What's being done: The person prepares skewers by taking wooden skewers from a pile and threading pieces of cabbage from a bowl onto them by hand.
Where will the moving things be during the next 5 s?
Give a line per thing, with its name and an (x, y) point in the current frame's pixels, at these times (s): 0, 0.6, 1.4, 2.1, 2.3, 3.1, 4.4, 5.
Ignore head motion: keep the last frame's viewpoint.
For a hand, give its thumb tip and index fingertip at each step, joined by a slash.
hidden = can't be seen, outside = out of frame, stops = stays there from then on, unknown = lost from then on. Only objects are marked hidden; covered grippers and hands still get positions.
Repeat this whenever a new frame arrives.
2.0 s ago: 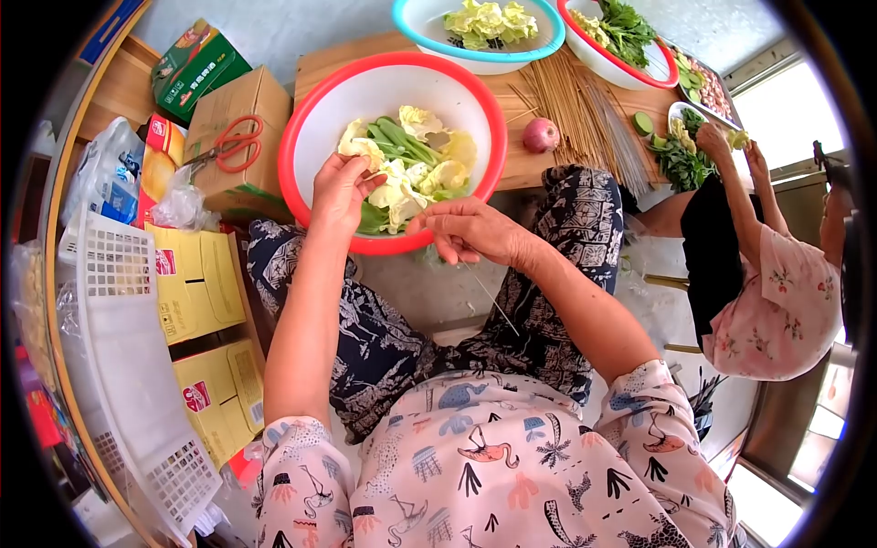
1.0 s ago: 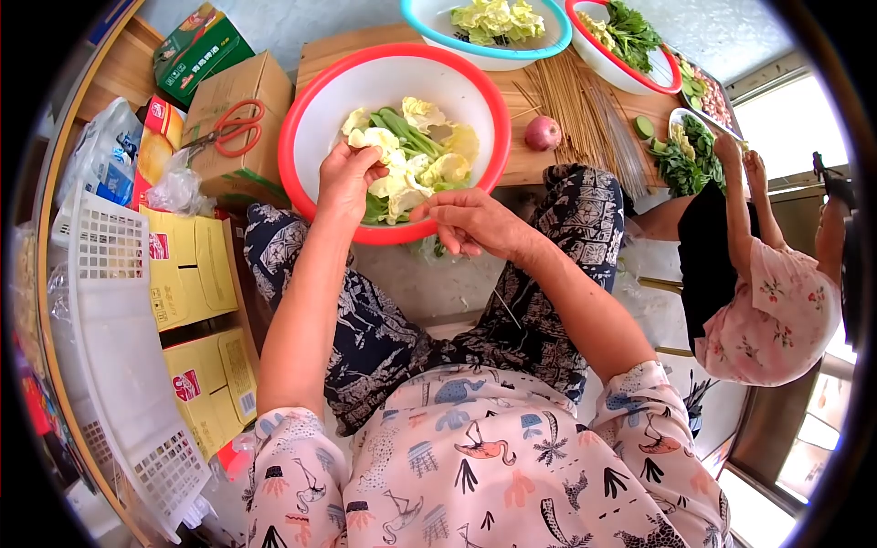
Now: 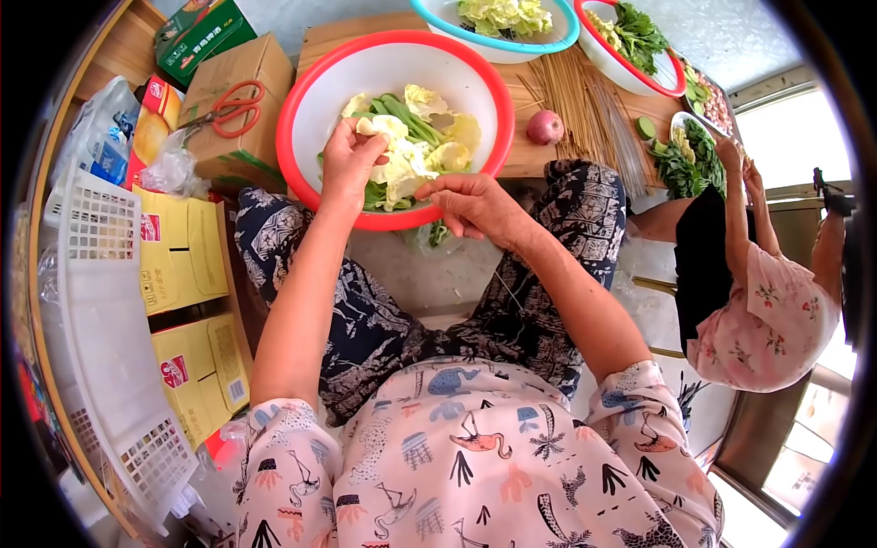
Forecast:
pale cabbage leaf piece: (385, 134) (395, 143) (401, 150) (401, 151) (401, 151) (403, 146) (397, 142) (397, 139)

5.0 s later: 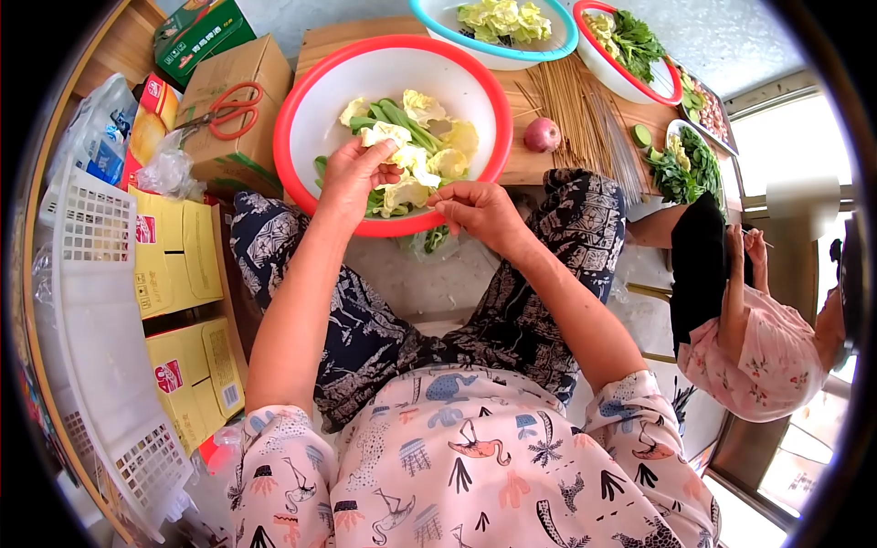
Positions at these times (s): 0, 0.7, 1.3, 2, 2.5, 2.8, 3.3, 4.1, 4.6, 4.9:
thin skewer: (448, 216) (444, 213) (439, 214) (419, 201) (411, 165) (492, 77) (550, 24) hidden hidden hidden
pale cabbage leaf piece: (396, 145) (400, 144) (391, 143) (359, 124) (344, 109) (449, 5) outside hidden hidden hidden
left hand: (390, 141)/(393, 139) (400, 145)/(396, 135) (392, 145)/(387, 142) (367, 129)/(364, 132) (337, 121)/(342, 122) (339, 126)/(351, 122) (371, 132)/(381, 130) (399, 137)/(406, 136) (405, 159)/(408, 157) (410, 158)/(412, 157)
right hand: (441, 205)/(431, 206) (436, 201)/(433, 205) (439, 204)/(431, 206) (444, 213)/(439, 209) (461, 212)/(458, 203) (521, 128)/(517, 126) (549, 37)/(550, 41) (574, 45)/(573, 43) (629, 179)/(625, 179) (623, 180)/(620, 177)

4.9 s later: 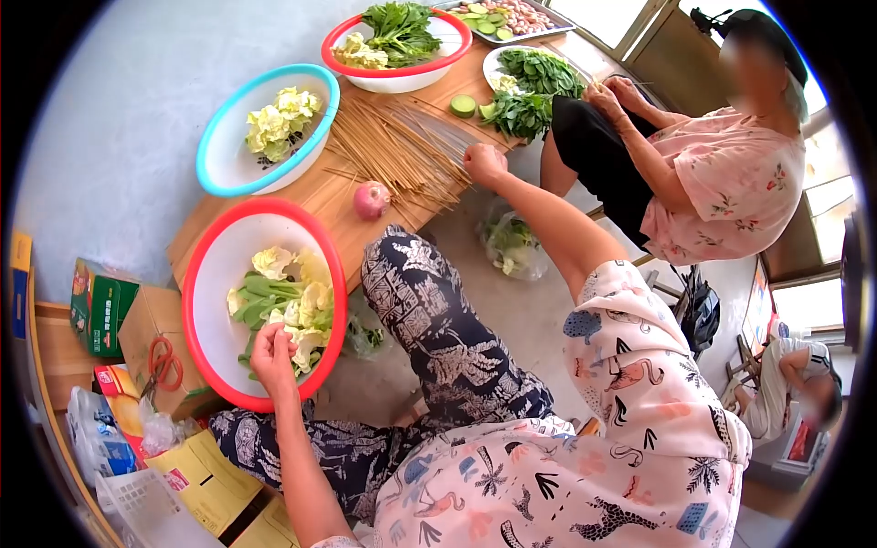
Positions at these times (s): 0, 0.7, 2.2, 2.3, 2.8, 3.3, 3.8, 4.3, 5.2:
thin skewer: hidden hidden (327, 387) (323, 367) (305, 273) (292, 237) (289, 301) (293, 335) (302, 364)
pale cabbage leaf piece: hidden hidden hidden hidden (271, 265) (252, 272) (270, 332) (232, 330) (221, 330)
left hand: (279, 330)/(281, 325) (285, 328)/(287, 321) (256, 352)/(269, 346) (244, 347)/(256, 340) (259, 271)/(260, 269) (232, 282)/(236, 279) (255, 339)/(243, 322) (233, 339)/(230, 330) (218, 337)/(215, 332)
right hand: (471, 165)/(468, 164) (464, 153)/(463, 151) (303, 382)/(299, 382) (288, 343)/(280, 343) (289, 251)/(284, 258) (289, 245)/(286, 251) (276, 319)/(282, 316) (280, 324)/(279, 338) (292, 354)/(284, 366)

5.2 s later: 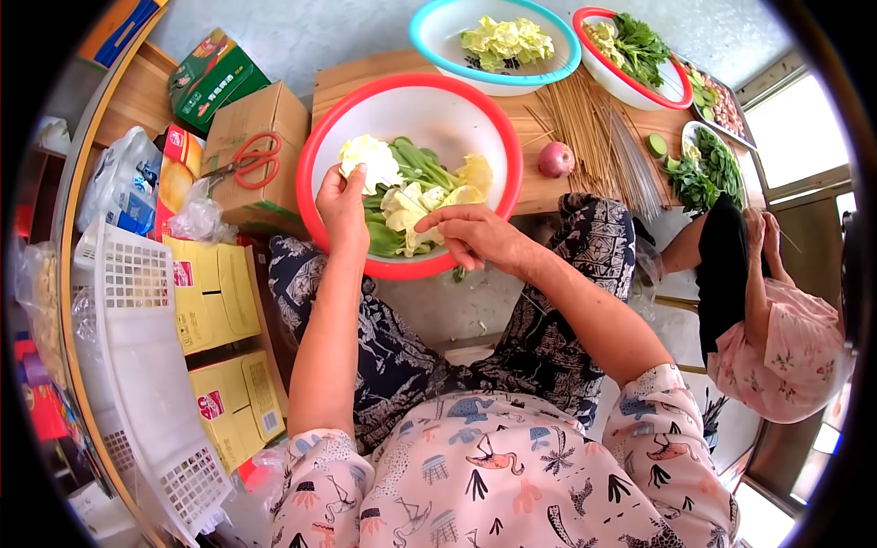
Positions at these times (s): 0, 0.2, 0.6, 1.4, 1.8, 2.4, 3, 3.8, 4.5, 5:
pale cabbage leaf piece: (369, 162) (370, 163) (375, 163) (362, 167) (344, 166) (360, 165) (374, 169) (394, 187) (403, 175) (357, 170)
left hand: (361, 165)/(359, 159) (363, 165)/(359, 160) (369, 166)/(366, 162) (350, 168)/(353, 165) (332, 167)/(337, 169) (344, 164)/(348, 165) (358, 166)/(359, 165) (389, 166)/(375, 156) (393, 177)/(388, 166) (350, 169)/(349, 162)
right hand: (447, 228)/(424, 234) (448, 229)/(425, 236) (442, 229)/(420, 234) (432, 229)/(412, 227) (432, 231)/(414, 232) (436, 227)/(412, 231) (431, 224)/(408, 227) (442, 220)/(421, 220) (441, 215)/(416, 216) (437, 229)/(417, 234)

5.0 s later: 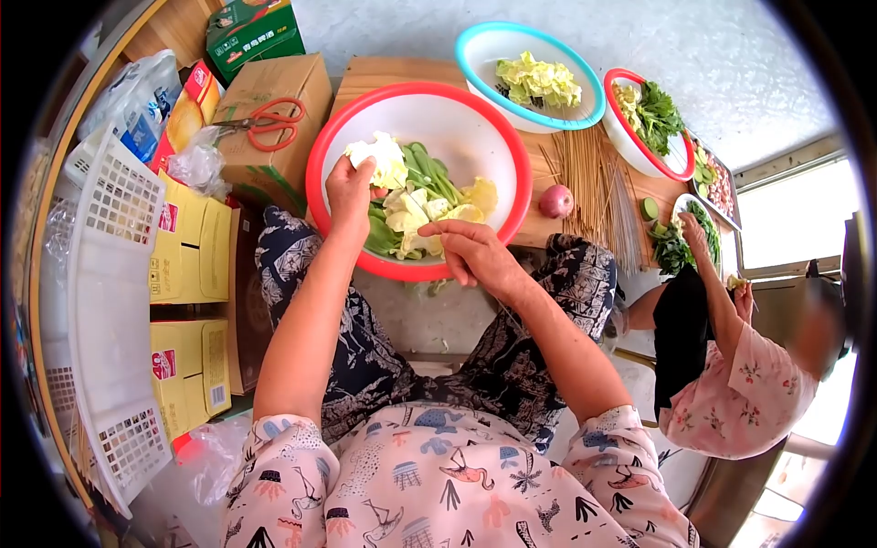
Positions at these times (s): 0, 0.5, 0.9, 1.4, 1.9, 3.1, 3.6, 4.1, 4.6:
pale cabbage leaf piece: (378, 160) (375, 158) (377, 159) (383, 161) (389, 160) (402, 169) (396, 168) (394, 171) (409, 178)
left hand: (373, 158)/(372, 151) (369, 158)/(371, 151) (371, 159)/(374, 155) (376, 158)/(377, 157) (384, 163)/(387, 160) (392, 165)/(396, 163) (373, 155)/(384, 159) (375, 158)/(383, 159) (387, 161)/(394, 165)

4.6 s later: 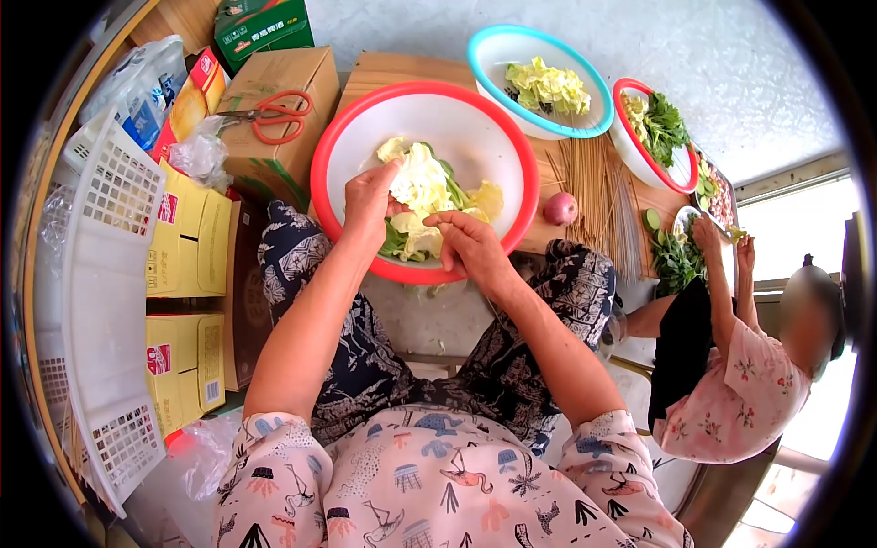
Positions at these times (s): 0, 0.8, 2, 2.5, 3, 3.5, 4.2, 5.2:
thin skewer: (452, 240) (449, 236) (454, 236) (442, 228) (456, 217) (576, 126) (580, 107) hidden
pale cabbage leaf piece: (418, 179) (408, 165) (412, 158) (389, 150) (421, 137) (571, 66) (578, 79) hidden
left hand: (397, 161)/(403, 165) (399, 162)/(402, 156) (413, 171)/(414, 164) (393, 167)/(391, 159) (390, 160)/(401, 166) (413, 174)/(423, 174) (432, 181)/(438, 182) (418, 215)/(421, 211)
right hand: (445, 226)/(427, 224) (448, 224)/(438, 226) (460, 229)/(454, 231) (455, 241)/(451, 236) (464, 224)/(458, 223) (583, 131)/(573, 131) (575, 107)/(575, 112) (611, 243)/(610, 244)

